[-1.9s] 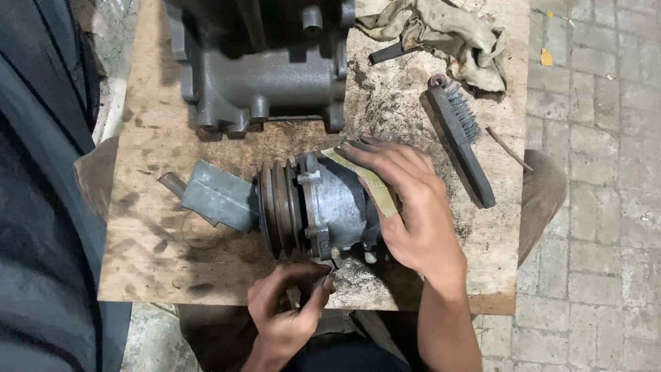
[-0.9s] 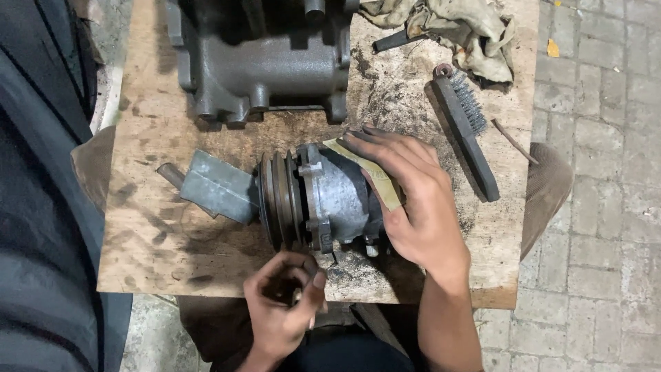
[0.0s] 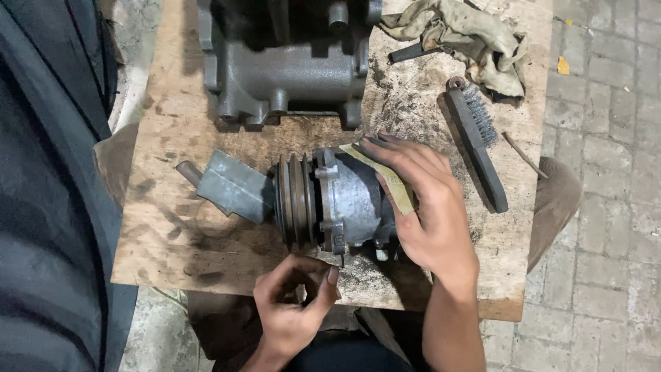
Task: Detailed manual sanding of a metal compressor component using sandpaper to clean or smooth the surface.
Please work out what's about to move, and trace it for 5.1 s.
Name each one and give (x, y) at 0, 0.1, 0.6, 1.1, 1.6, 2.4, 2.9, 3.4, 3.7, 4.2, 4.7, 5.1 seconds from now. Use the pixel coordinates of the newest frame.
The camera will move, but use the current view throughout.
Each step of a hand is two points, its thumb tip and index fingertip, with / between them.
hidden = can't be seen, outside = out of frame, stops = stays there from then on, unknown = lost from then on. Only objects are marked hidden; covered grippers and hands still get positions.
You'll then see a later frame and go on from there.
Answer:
silver metal compressor with pulley: (349, 203) (350, 201) (349, 202) (348, 201) (348, 204) (347, 204) (347, 205) (349, 202) (345, 209) (356, 215) stops
gray sandpaper with yellow backing: (385, 176) (386, 175) (386, 175) (384, 174) (383, 178) (383, 176) (383, 178) (381, 176) (385, 200) (446, 143) (418, 162) (397, 165)
left hand: (336, 271)/(330, 282) (333, 269)/(330, 278) (326, 271)/(323, 284) (335, 278)/(327, 288) (338, 282)/(329, 288) (338, 269)/(328, 272) (265, 246)/(259, 232) (300, 239)/(266, 203) (290, 218)/(268, 182) (375, 189)/(354, 141) (409, 201)/(391, 156) (378, 180)/(366, 146)
right hand: (396, 213)/(366, 153) (396, 217)/(366, 153) (397, 205)/(368, 154) (399, 220)/(366, 153) (398, 227)/(366, 154) (397, 221)/(366, 152) (394, 222)/(364, 153) (388, 184)/(363, 147) (390, 217)/(376, 172) (447, 141)/(461, 128) (408, 177)/(419, 148) (406, 184)/(422, 156)

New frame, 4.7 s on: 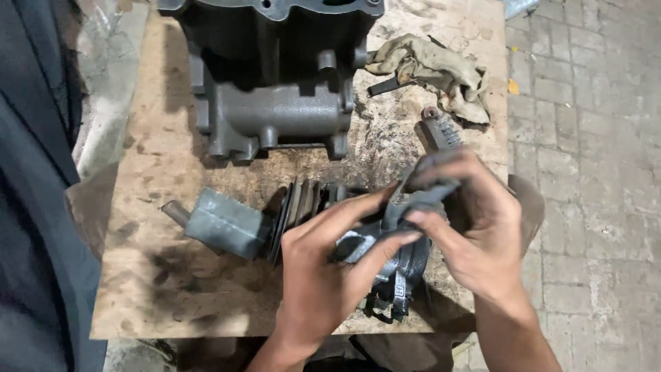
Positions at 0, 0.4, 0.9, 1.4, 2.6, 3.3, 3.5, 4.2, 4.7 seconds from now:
gray sandpaper with yellow backing: (419, 198) (398, 200) (385, 199) (383, 197) (381, 212) (331, 203) (330, 198) (325, 224) (334, 190)
left hand: (415, 238)/(395, 195) (383, 218)/(367, 183) (361, 211)/(345, 181) (377, 212)/(372, 180) (339, 216)/(330, 215) (261, 165)/(284, 144) (264, 165)/(286, 146) (260, 161)/(285, 145) (257, 164)/(287, 150)
right hand: (409, 212)/(417, 184) (408, 218)/(418, 189) (403, 227)/(414, 197) (389, 212)/(413, 208) (385, 231)/(393, 199) (343, 203)/(305, 219) (316, 206)/(299, 213) (303, 255)/(290, 242) (338, 177)/(310, 196)

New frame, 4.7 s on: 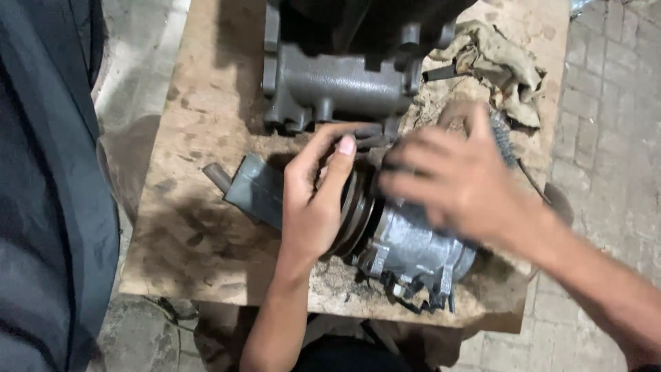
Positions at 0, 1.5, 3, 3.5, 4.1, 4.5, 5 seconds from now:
gray sandpaper with yellow backing: (407, 178) (409, 197) (393, 229) (410, 179) (405, 194) (397, 232) (397, 236)
right hand: (412, 164)/(381, 180) (375, 199)/(368, 205) (353, 243)/(355, 243) (385, 186)/(384, 183) (378, 197)/(375, 204) (365, 248)/(360, 248) (364, 254)/(354, 258)

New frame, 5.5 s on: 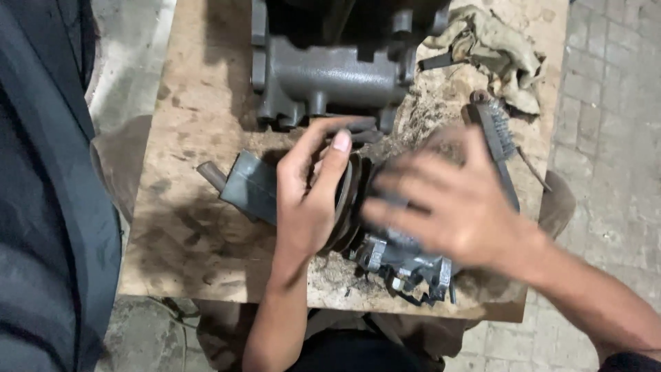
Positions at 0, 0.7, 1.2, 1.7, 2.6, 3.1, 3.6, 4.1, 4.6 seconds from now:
silver metal compressor with pulley: (396, 221) (393, 218) (400, 215) (404, 214) (402, 216) (398, 219) (400, 219) (403, 219) (427, 241)
gray sandpaper with yellow backing: (398, 196) (388, 207) (401, 162) (396, 150) (399, 163) (397, 201) (395, 200) (390, 219) hidden
left hand: (346, 138)/(367, 122) (342, 137)/(362, 121) (346, 134)/(366, 121) (344, 134)/(367, 121) (343, 135)/(364, 122) (342, 140)/(364, 125) (341, 136)/(364, 122) (342, 134)/(367, 124) (355, 132)/(382, 129)
right hand: (362, 204)/(362, 204) (362, 241)/(354, 230) (425, 149)/(373, 174) (413, 141)/(378, 148) (425, 158)/(370, 180) (367, 217)/(361, 212) (363, 204)/(358, 211) (357, 256)/(353, 247) (383, 205)/(374, 212)

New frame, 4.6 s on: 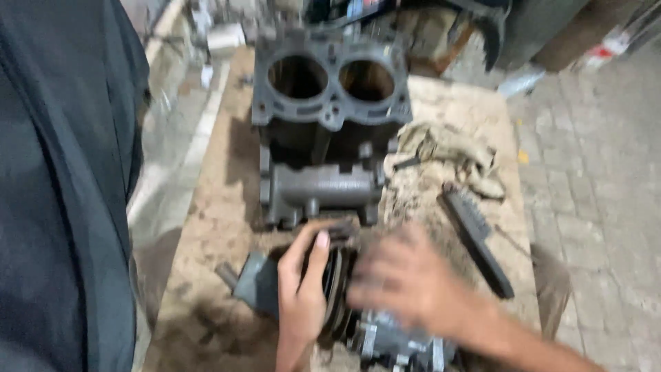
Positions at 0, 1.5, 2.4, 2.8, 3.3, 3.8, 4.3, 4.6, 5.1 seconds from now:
silver metal compressor with pulley: (390, 315) (393, 329) (389, 308) (389, 316) (392, 312) stops
gray sandpaper with yellow backing: hidden (371, 283) (407, 294) (406, 298) (399, 305) (449, 313) (484, 314) (477, 311) (456, 336)
left hand: (322, 234)/(344, 229) (335, 243)/(348, 248) (330, 236)/(343, 239) (328, 242)/(341, 248) (330, 241)/(340, 250) (330, 239)/(341, 241) (335, 240)/(343, 243) (332, 240)/(344, 239) (333, 240)/(347, 239)
right hand: (354, 289)/(345, 295) (389, 270)/(356, 283) (420, 303)/(396, 284) (409, 319)/(391, 289) (401, 330)/(382, 302) (475, 319)/(457, 297) (480, 323)/(495, 305) (476, 329)/(476, 312) (452, 348)/(469, 323)

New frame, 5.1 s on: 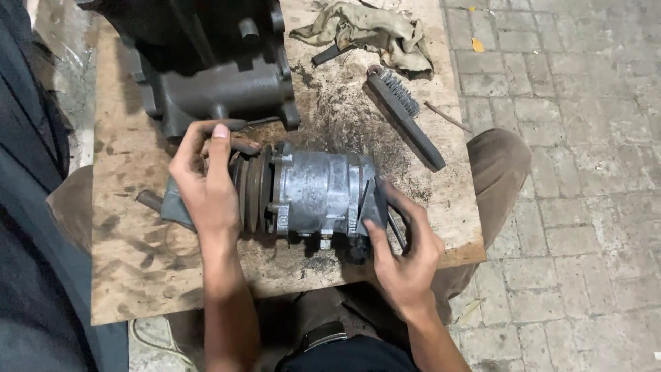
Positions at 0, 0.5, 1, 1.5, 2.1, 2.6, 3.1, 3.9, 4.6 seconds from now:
gray sandpaper with yellow backing: (374, 207) (370, 209) (370, 194) (368, 185) (390, 209) (386, 210) (378, 219) (375, 218) (376, 195)
right hand: (372, 219)/(385, 191) (358, 223)/(356, 185) (372, 211)/(374, 168) (373, 209)/(371, 168) (378, 212)/(413, 183) (374, 216)/(388, 201) (384, 239)/(383, 217) (380, 237)/(377, 215) (374, 212)/(375, 189)

